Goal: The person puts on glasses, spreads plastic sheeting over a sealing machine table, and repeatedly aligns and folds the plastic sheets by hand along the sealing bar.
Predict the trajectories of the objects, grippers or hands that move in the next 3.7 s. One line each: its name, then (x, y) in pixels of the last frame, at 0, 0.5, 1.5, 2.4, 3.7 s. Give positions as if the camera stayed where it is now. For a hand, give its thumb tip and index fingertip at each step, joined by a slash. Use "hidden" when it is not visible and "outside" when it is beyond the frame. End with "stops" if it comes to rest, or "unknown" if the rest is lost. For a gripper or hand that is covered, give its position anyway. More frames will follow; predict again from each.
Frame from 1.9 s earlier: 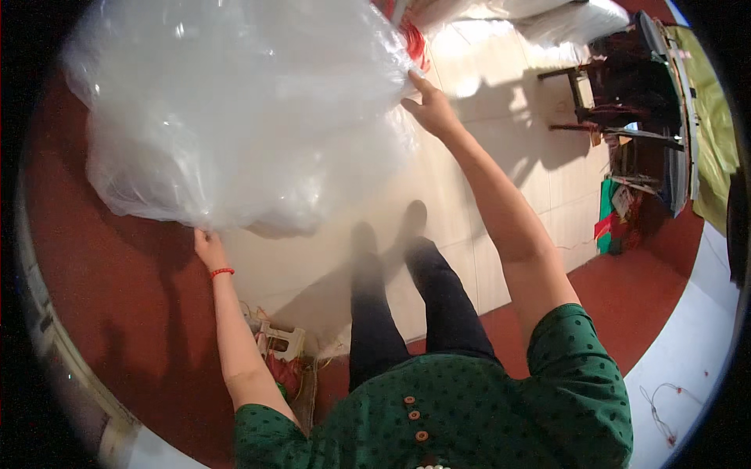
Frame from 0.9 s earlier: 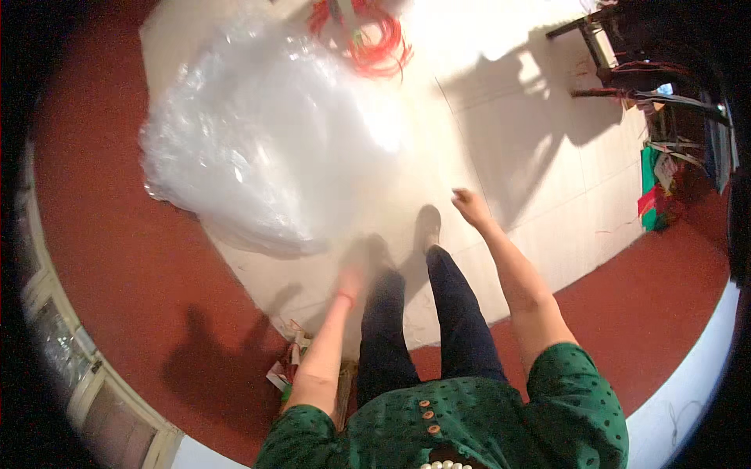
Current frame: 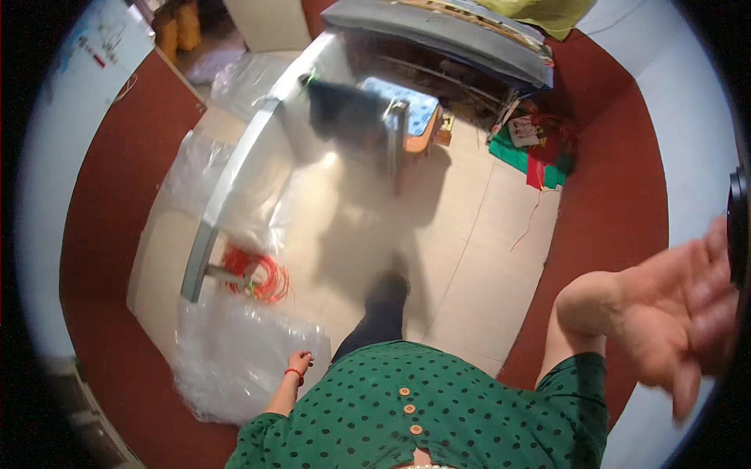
metal-framed glasses: hidden hidden hidden (455, 20) outside
left hand: (310, 355)/(312, 353) (395, 216)/(395, 216) (406, 107)/(406, 111) (434, 19)/(444, 15) outside

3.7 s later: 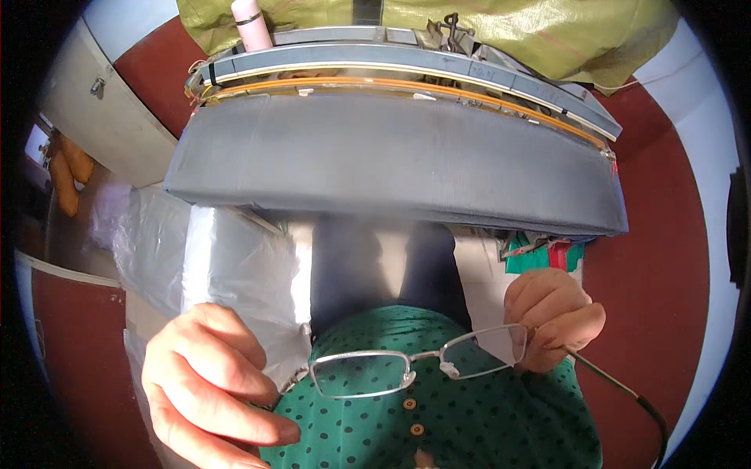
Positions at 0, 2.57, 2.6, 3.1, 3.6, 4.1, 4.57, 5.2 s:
wide clear plastic sheet: (235, 264) (246, 286) (244, 287) (200, 293) (276, 276) (399, 256) (357, 192) (403, 187)
left hand: (260, 461)/outside (191, 251)/(193, 250) (188, 255)/(189, 254) (241, 258)/(240, 253) (321, 166)/(303, 155) (251, 229)/(259, 216) (192, 145)/(186, 133) (238, 128)/(226, 116)
right hand: (528, 358)/(542, 338) (304, 202)/(303, 198) (301, 206)/(300, 202) (252, 288)/(234, 270) (412, 279)/(404, 253) (667, 268)/(667, 268) (600, 210)/(602, 210) (621, 133)/(626, 122)

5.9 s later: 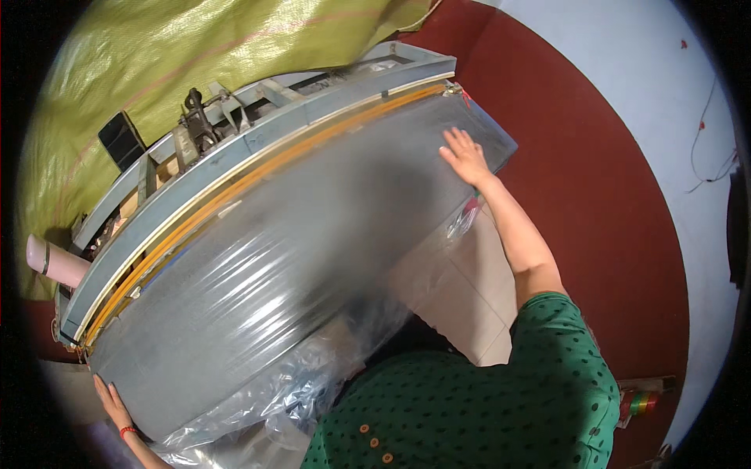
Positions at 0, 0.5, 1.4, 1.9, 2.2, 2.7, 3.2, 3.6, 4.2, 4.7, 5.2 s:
wide clear plastic sheet: (293, 293) (253, 359) (296, 304) stops
clear plastic sheet: hidden hidden outside outside outside outside outside (378, 346) (380, 274) (306, 298) (317, 293)
left hand: (109, 385)/(96, 374) (153, 458)/(137, 452) outside outside outside unknown
right hand: (441, 155)/(446, 134) (417, 136)/(420, 121) (331, 130)/(327, 102) (307, 163)/(297, 136) (299, 174)/(284, 149) (280, 209)/(264, 190) (251, 444)/(225, 429) (503, 177)/(500, 173) (495, 185)/(497, 197) (477, 152)/(480, 164) (469, 148)/(472, 157)

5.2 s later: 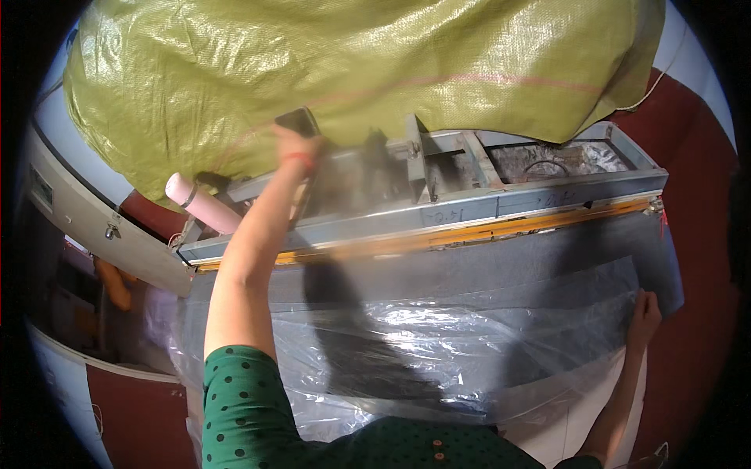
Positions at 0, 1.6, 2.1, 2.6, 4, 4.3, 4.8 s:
clear plastic sheet: (434, 352) (423, 346) (478, 362) (508, 391) (307, 379) (335, 362) (358, 345)
right hand: (645, 292)/(642, 303) (643, 277)/(644, 281) (658, 328)/(675, 310) (638, 376)/(640, 372) (643, 240)/(648, 241) (652, 244)/(657, 246) (673, 246)/(671, 245)

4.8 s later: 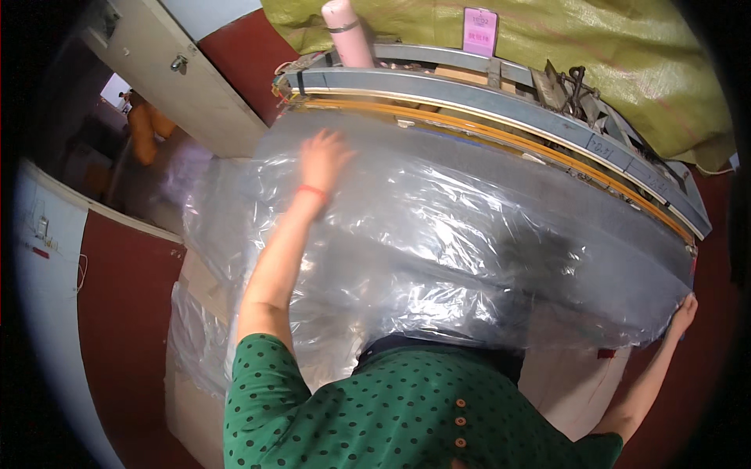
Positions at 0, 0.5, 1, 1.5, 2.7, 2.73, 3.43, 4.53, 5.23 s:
wide clear plastic sheet: (375, 276) (375, 276) (467, 261) (475, 258) (411, 269) (409, 270) (400, 285) (536, 285) (421, 291)
clear plastic sheet: (446, 240) (439, 229) (528, 231) (542, 226) (457, 250) (453, 250) (437, 255) (571, 288) (477, 279)
left hand: (348, 158)/(343, 147) (348, 142)/(349, 144) (319, 112)/(320, 115) (317, 107)/(321, 111) (343, 182)/(339, 191) (340, 186)/(335, 194) (179, 125)/(173, 122) (644, 303)/(638, 299) (209, 226)/(218, 212)
right hand: (688, 292)/(686, 293) (693, 296)/(693, 292) (676, 234)/(675, 237) (681, 234)/(680, 236) (446, 205)/(455, 184) (439, 204)/(445, 194) (701, 321)/(700, 331) (685, 287)/(684, 291) (684, 287)/(684, 291)

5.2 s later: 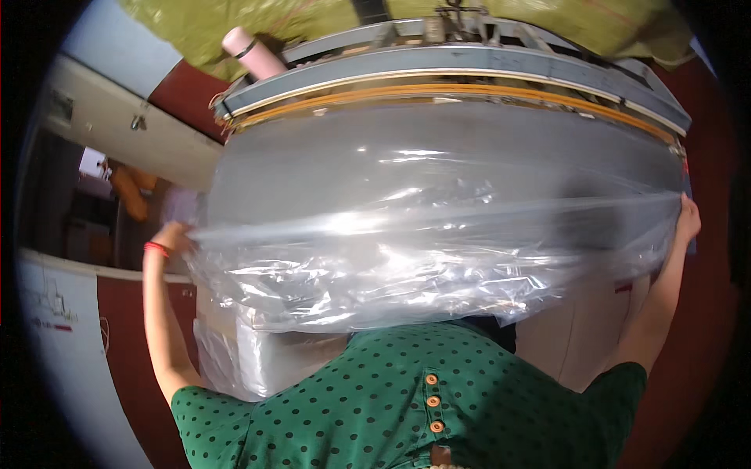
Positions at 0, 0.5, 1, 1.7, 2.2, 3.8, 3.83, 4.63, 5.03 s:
wide clear plastic sheet: (387, 258) (372, 246) (374, 250) (448, 201) (443, 199) (408, 232) (415, 233) (496, 222) (497, 235)
clear plastic sheet: (411, 229) (407, 213) (421, 214) (478, 169) (466, 169) (444, 215) (448, 209) (533, 215) (539, 220)
left hand: (190, 246)/(195, 233) (258, 203)/(255, 188) (291, 158)/(289, 154) (261, 117)/(264, 120) (247, 128)/(251, 126) (221, 152)/(209, 144) (229, 159)/(217, 152) (619, 235)/(623, 216) (468, 181)/(489, 138)
right hand: (685, 194)/(687, 200) (687, 197)/(688, 203) (714, 226)/(712, 224) (658, 131)/(658, 139) (673, 137)/(675, 139) (701, 223)/(704, 231) (698, 219)/(701, 226) (678, 193)/(681, 201) (681, 198)/(683, 205)

